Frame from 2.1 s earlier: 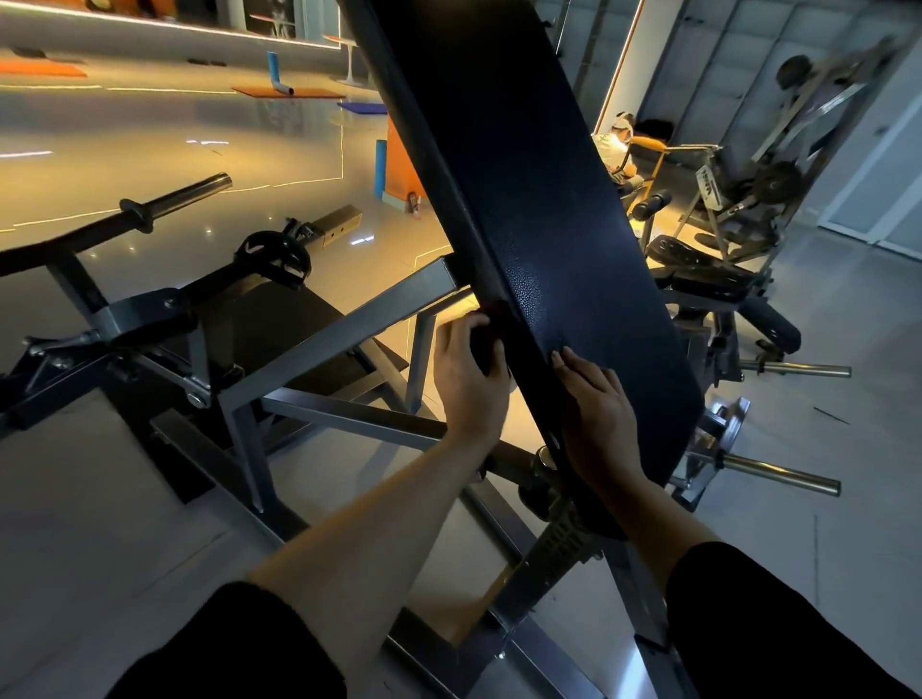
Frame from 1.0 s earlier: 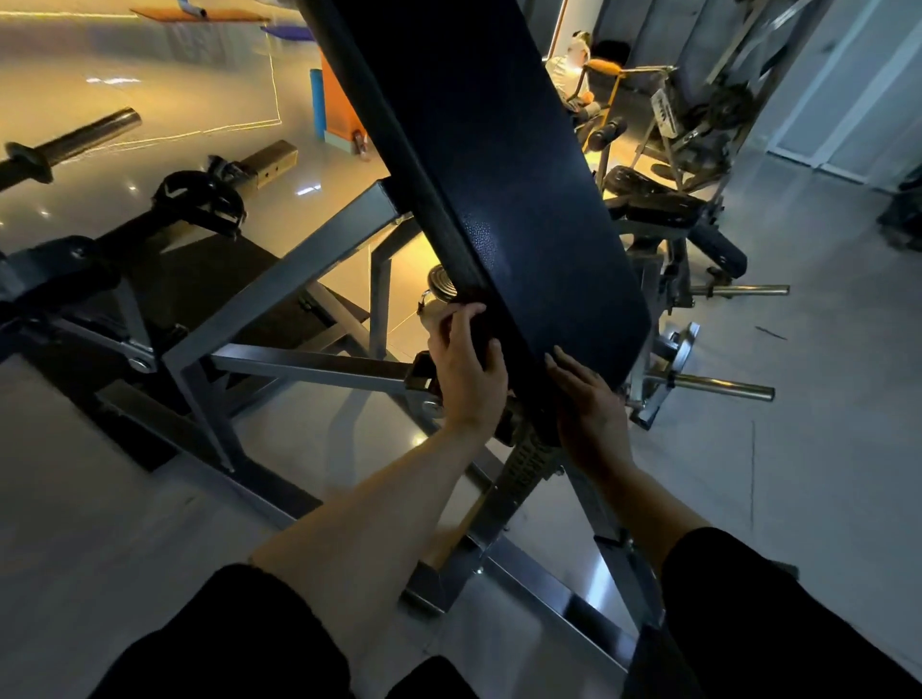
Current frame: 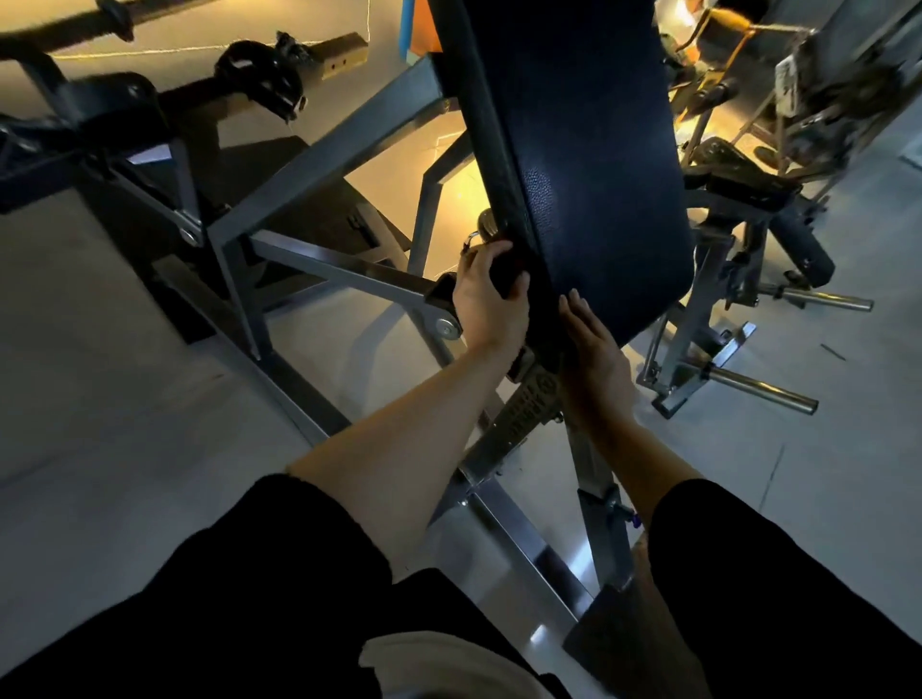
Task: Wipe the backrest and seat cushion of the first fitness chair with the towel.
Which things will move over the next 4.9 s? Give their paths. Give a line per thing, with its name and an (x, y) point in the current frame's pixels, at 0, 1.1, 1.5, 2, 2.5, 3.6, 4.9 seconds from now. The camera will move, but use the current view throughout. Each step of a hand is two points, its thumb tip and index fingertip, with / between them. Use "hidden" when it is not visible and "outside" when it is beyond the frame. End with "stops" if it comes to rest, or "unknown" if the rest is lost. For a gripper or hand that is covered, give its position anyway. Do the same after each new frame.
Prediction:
dark red towel: (506, 271) (516, 349) (519, 328) (516, 313) (511, 268) (510, 241) (526, 367)
left hand: (521, 274)/(509, 244) (522, 332)/(524, 319) (520, 321)/(521, 304) (521, 316)/(522, 294) (520, 283)/(510, 250) (514, 261)/(508, 228) (527, 368)/(522, 340)
right hand: (559, 350)/(566, 292) (547, 313)/(558, 278) (548, 330)/(559, 287) (555, 340)/(558, 288) (563, 345)/(554, 295) (565, 353)/(559, 294) (575, 369)/(570, 312)

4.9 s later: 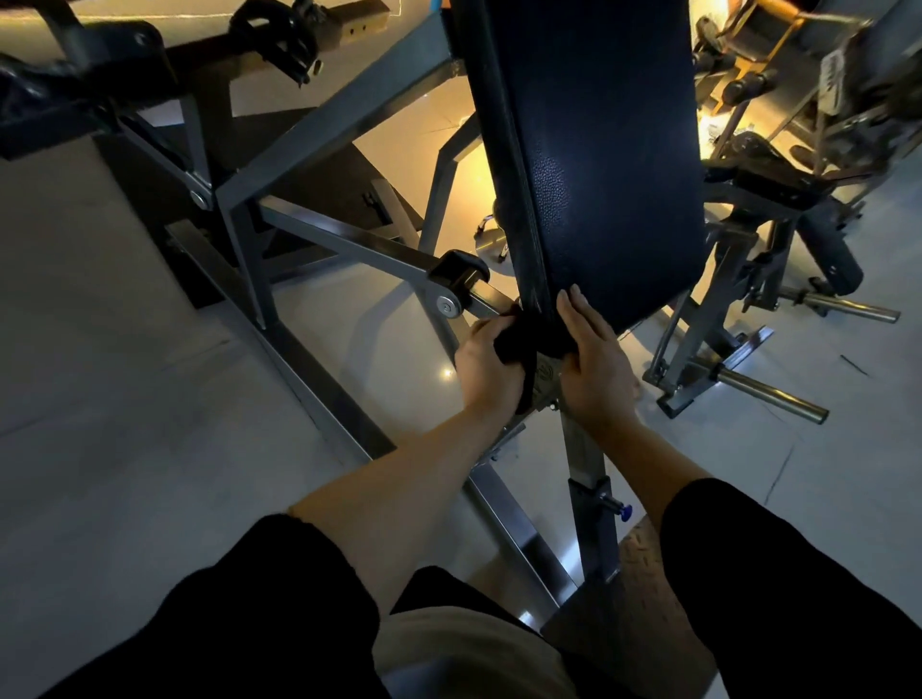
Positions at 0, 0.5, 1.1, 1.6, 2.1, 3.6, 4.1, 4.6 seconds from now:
dark red towel: (517, 346) (512, 360) (533, 333) (520, 325) (510, 328) (475, 209) (499, 254) (545, 383)
left hand: (518, 346)/(516, 318) (509, 354)/(509, 334) (533, 335)/(537, 309) (520, 330)/(524, 309) (502, 324)/(502, 301) (486, 216)/(475, 190) (511, 260)/(513, 232) (547, 384)/(552, 360)
right hand: (567, 351)/(567, 291) (566, 353)/(567, 295) (560, 351)/(568, 296) (568, 359)/(566, 298) (573, 361)/(569, 295) (539, 311)/(558, 250) (531, 317)/(556, 247) (581, 395)/(594, 345)

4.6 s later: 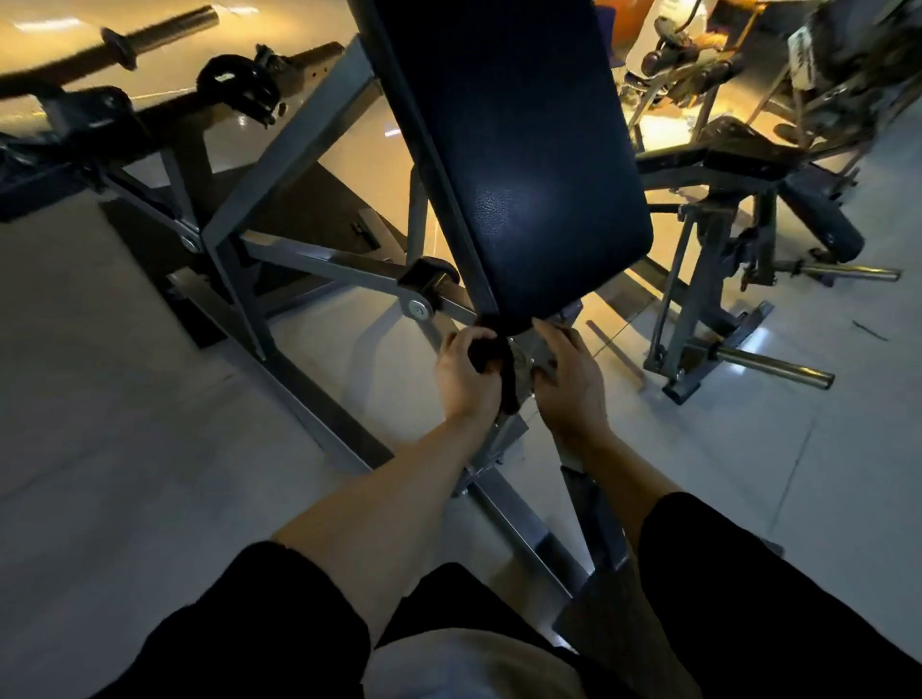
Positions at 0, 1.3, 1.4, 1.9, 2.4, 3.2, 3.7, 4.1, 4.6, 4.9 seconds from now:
dark red towel: (493, 359) (527, 357) (538, 345) (529, 350) (523, 352) (644, 390) (719, 392) (677, 353) (630, 322) (626, 303)
left hand: (495, 360)/(496, 335) (478, 387)/(513, 334) (475, 386)/(514, 331) (476, 386)/(514, 325) (487, 376)/(528, 318) (630, 393)/(615, 352) (680, 396)/(673, 366) (630, 375)/(636, 337) (597, 351)/(619, 292) (584, 336)/(611, 277)
right hand: (529, 366)/(536, 317) (519, 372)/(536, 342) (529, 363)/(551, 332) (515, 373)/(526, 349) (512, 383)/(510, 348) (653, 422)/(668, 358) (719, 417)/(726, 376) (680, 373)/(688, 332) (633, 335)/(636, 306) (626, 315)/(632, 294)

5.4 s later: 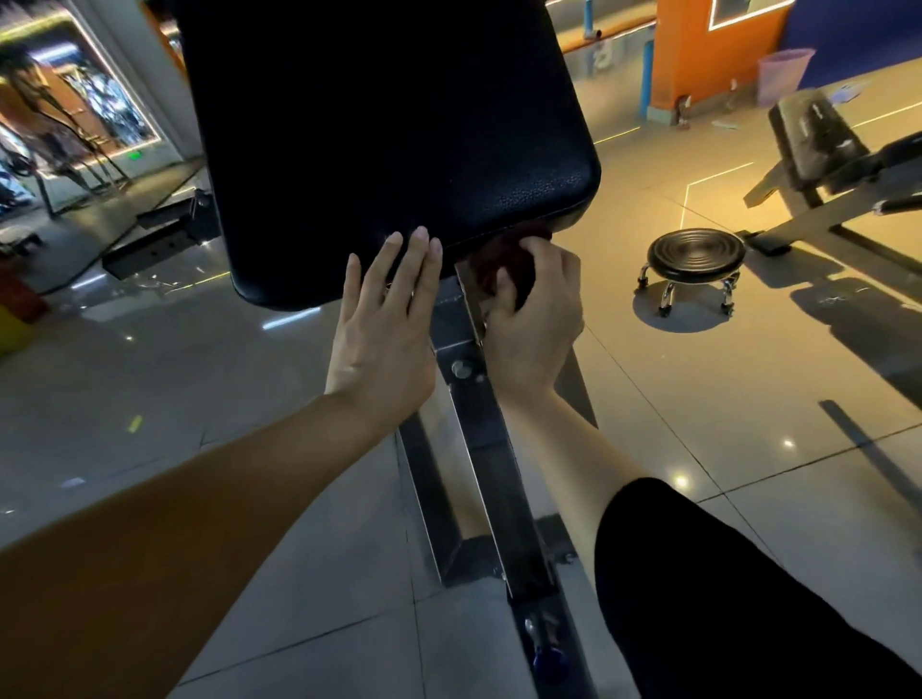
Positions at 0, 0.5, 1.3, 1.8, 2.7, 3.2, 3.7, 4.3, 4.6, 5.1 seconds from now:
dark red towel: (509, 262) (496, 265) (439, 286) (318, 330) (335, 325) (495, 255) (553, 257) hidden hidden outside
left hand: (424, 331)/(424, 234) (425, 334)/(424, 236) (327, 410)/(330, 319) (254, 385)/(254, 300) (257, 367)/(270, 298) (384, 341)/(407, 261) (545, 333)/(502, 193) unknown
right hand: (499, 274)/(514, 245) (502, 274)/(507, 248) (440, 304)/(443, 271) (314, 334)/(323, 311) (341, 326)/(350, 300) (500, 275)/(503, 234) (561, 294)/(565, 224) unknown

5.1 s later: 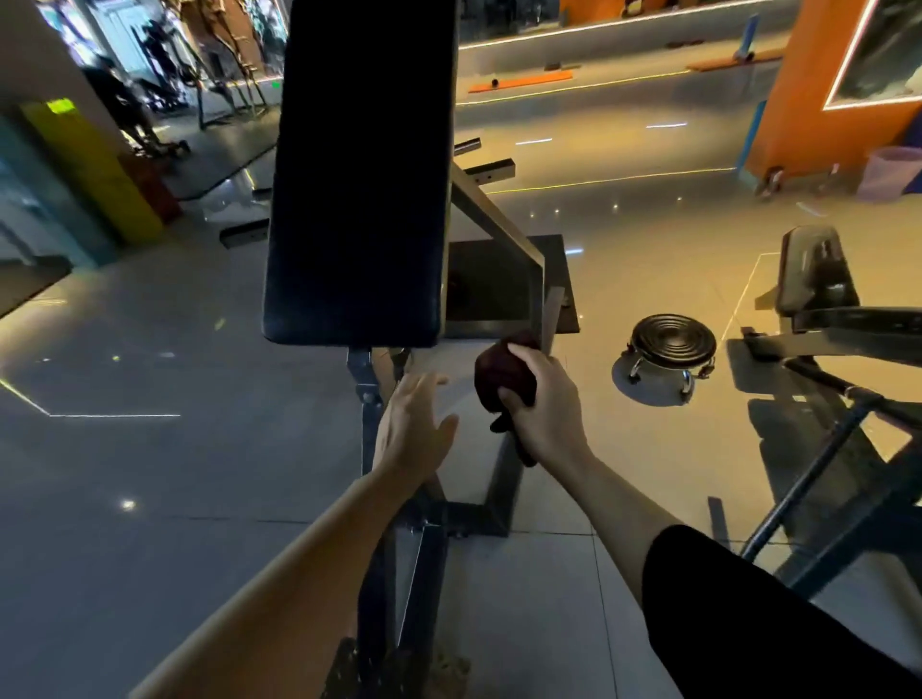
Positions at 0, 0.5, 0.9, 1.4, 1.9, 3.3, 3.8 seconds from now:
dark red towel: (504, 379) (466, 325) (448, 289) (458, 307) (460, 328) (451, 329) (449, 334)
left hand: (450, 418)/(445, 382) (440, 344)/(425, 310) (433, 331)/(417, 292) (441, 332)/(415, 295) (438, 345)/(416, 298) (441, 359)/(423, 314) (438, 364)/(422, 317)
right hand: (501, 389)/(514, 346) (471, 329)/(471, 305) (448, 289)/(448, 274) (457, 310)/(449, 297) (460, 332)/(452, 319) (453, 338)/(445, 319) (452, 345)/(443, 326)

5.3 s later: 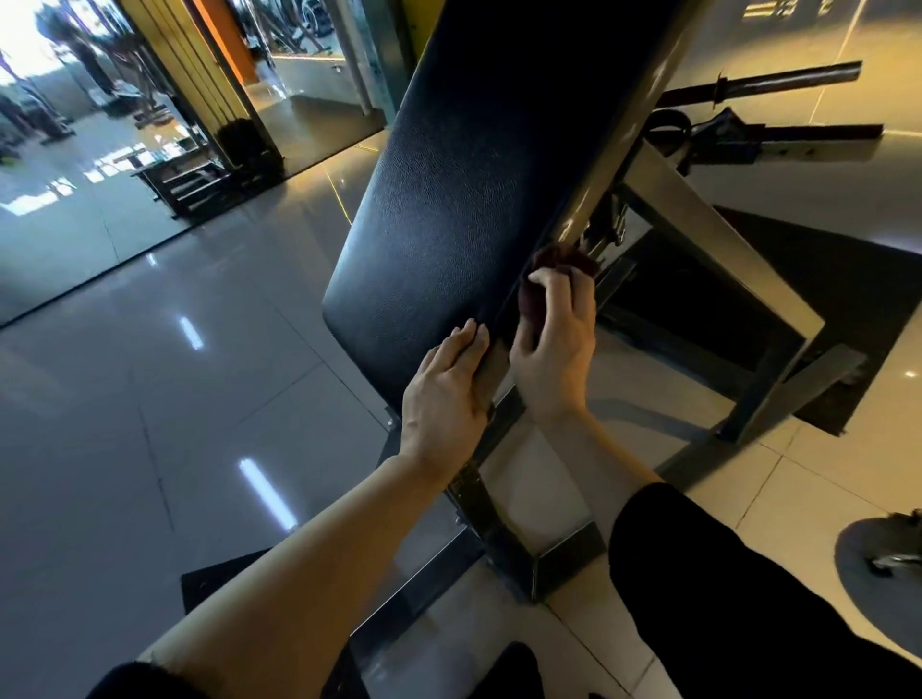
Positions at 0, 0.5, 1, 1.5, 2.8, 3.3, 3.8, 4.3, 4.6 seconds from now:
dark red towel: (547, 281) (536, 335) (560, 309) (539, 342) (586, 190) (550, 265) (563, 289) (575, 255) (572, 260)
left hand: (477, 370)/(479, 331) (478, 375)/(478, 331) (472, 372)/(478, 325) (480, 368)/(478, 318) (539, 280)/(541, 229) (510, 315)/(505, 262) (521, 305)/(521, 255) (520, 309)/(522, 252) (524, 314)/(525, 256)
right hand: (523, 317)/(530, 276) (526, 366)/(526, 328) (537, 328)/(551, 298) (536, 335)/(548, 305) (568, 224)/(563, 197) (537, 298)/(530, 284) (558, 305)/(552, 276) (572, 271)/(571, 231) (563, 273)/(559, 241)

